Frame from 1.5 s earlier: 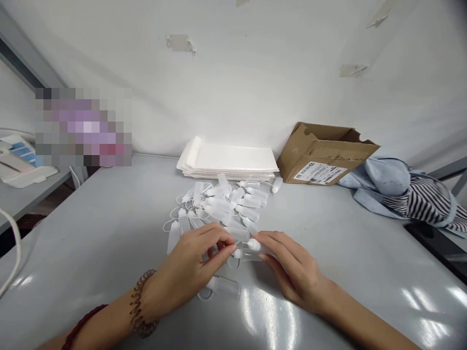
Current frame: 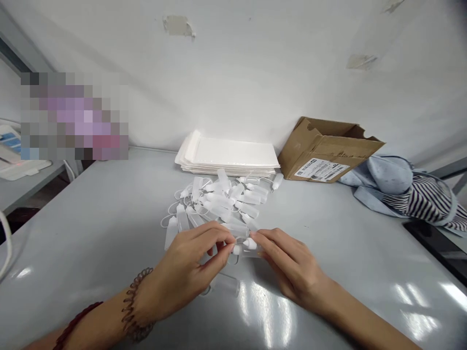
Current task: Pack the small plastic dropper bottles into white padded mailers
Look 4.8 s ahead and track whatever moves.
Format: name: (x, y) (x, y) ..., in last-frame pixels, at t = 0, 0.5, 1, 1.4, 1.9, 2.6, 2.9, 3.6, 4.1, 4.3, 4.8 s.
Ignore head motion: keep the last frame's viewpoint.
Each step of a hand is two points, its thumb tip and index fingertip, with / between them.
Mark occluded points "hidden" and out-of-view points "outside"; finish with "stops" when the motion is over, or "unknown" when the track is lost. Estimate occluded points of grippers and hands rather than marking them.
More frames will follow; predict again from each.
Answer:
left hand: (228, 245)/(236, 253) (232, 243)/(238, 252) (233, 246)/(240, 251) (234, 250)/(236, 245) (233, 250)/(241, 254) (237, 248)/(238, 257) (233, 247)/(239, 254) stops

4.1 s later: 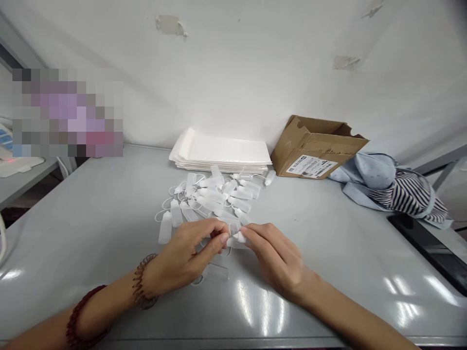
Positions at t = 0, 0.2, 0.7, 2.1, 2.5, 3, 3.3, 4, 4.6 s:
small translucent dropper bottle: (270, 178) (270, 178) (270, 178) (268, 178) (271, 178) (273, 185) (279, 186) (256, 232) (248, 238)
left hand: (225, 234)/(225, 250) (224, 232)/(226, 248) (225, 234)/(229, 246) (220, 235)/(224, 226) (217, 230)/(222, 220) (223, 237)/(230, 225) (220, 231)/(225, 220) (220, 227)/(227, 208) (221, 234)/(231, 233)
right hand: (256, 245)/(242, 232) (257, 243)/(244, 232) (259, 245)/(243, 234) (287, 194)/(266, 179) (289, 198)/(267, 181) (285, 191)/(267, 184) (285, 191)/(273, 189) (257, 241)/(247, 232) (251, 245)/(240, 240)

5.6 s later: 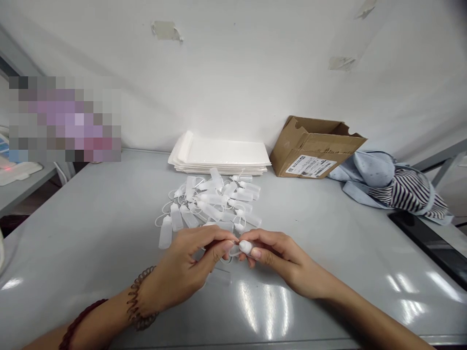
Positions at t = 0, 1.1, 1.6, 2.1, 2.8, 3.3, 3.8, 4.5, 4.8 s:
small translucent dropper bottle: (246, 247) (247, 241) (248, 246) (248, 252) (246, 249) (242, 253) (211, 199) hidden hidden
small translucent dropper bottle: (252, 188) (252, 188) (252, 188) (252, 188) (252, 188) (252, 188) (249, 185) (250, 236) (256, 243)
left hand: (229, 242)/(241, 249) (226, 241)/(233, 238) (225, 249)/(232, 254) (227, 252)/(237, 257) (227, 248)/(236, 253) (227, 251)/(232, 257) (193, 205)/(198, 210) (214, 225)/(220, 203) (220, 233)/(230, 208)
right hand: (250, 250)/(234, 247) (252, 248)/(235, 237) (252, 253)/(235, 244) (252, 260)/(232, 248) (250, 258)/(233, 245) (243, 268)/(229, 251) (254, 185)/(251, 183) (262, 227)/(247, 231) (268, 229)/(253, 238)

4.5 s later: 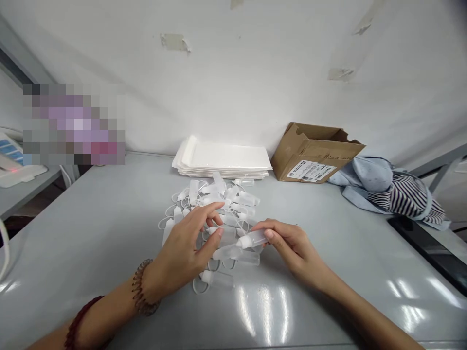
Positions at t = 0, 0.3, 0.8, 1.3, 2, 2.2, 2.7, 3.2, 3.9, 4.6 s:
small translucent dropper bottle: (253, 239) (260, 246) (262, 235) (258, 229) (256, 233) (257, 233) (257, 234) (257, 237) (255, 237) (253, 242)
left hand: (218, 228)/(224, 207) (224, 236)/(233, 212) (222, 233)/(229, 234) (225, 239)/(228, 245) (227, 239)/(232, 245) (227, 241)/(232, 246) (227, 244)/(232, 248) (228, 245)/(234, 248) (226, 242)/(232, 247) (226, 245)/(235, 250)
right hand: (265, 230)/(250, 235) (271, 233)/(256, 242) (271, 223)/(257, 234) (270, 221)/(257, 227) (269, 225)/(256, 230) (270, 225)/(257, 228) (271, 227)/(258, 233) (272, 232)/(258, 232) (269, 234)/(254, 234) (265, 238)/(248, 237)

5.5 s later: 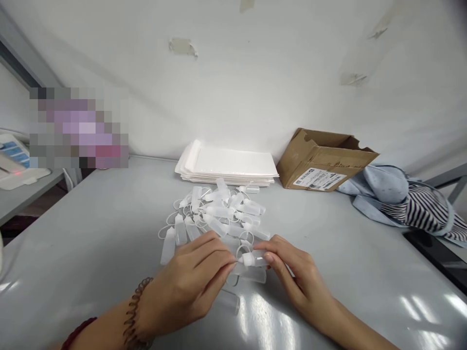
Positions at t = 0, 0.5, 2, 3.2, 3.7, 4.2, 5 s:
small translucent dropper bottle: (256, 259) (246, 245) hidden hidden hidden hidden hidden
small translucent dropper bottle: (252, 206) (252, 206) (259, 257) (261, 261) (264, 251) (261, 255) (260, 257)
left hand: (229, 263)/(241, 267) (220, 248)/(223, 258) (223, 241)/(231, 232) (223, 234)/(232, 242) (231, 243)/(230, 257) (236, 250)/(231, 267) (236, 251)/(231, 269)
right hand: (270, 255)/(252, 252) (276, 224)/(268, 223) (269, 265)/(257, 250) (273, 269)/(258, 254) (275, 260)/(261, 245) (270, 263)/(258, 248) (270, 268)/(257, 251)

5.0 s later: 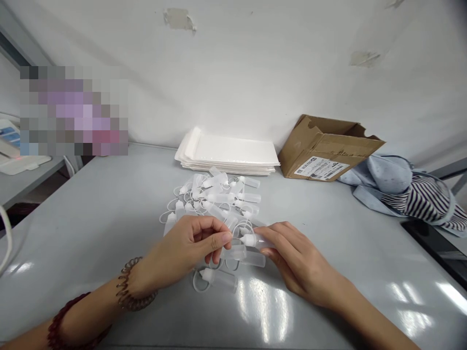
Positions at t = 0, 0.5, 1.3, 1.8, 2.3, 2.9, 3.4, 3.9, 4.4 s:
small translucent dropper bottle: (257, 240) (255, 241) (256, 242) (255, 243) (255, 246) (251, 247) (257, 248) (230, 232) (231, 215)
small translucent dropper bottle: (250, 182) (250, 182) (250, 182) (250, 182) (250, 182) (250, 182) (250, 182) (251, 182) (267, 191)
left hand: (234, 234)/(230, 251) (234, 236)/(230, 249) (233, 233)/(231, 249) (235, 238)/(233, 254) (234, 244)/(232, 259) (235, 242)/(231, 259) (237, 241)/(229, 258) (217, 210)/(212, 227) (210, 201)/(209, 200)
right hand: (267, 251)/(254, 236) (264, 250)/(253, 235) (262, 252)/(252, 236) (261, 252)/(252, 235) (259, 255)/(251, 239) (257, 257)/(246, 239) (278, 222)/(272, 209) (254, 187)/(249, 185) (270, 198)/(271, 203)

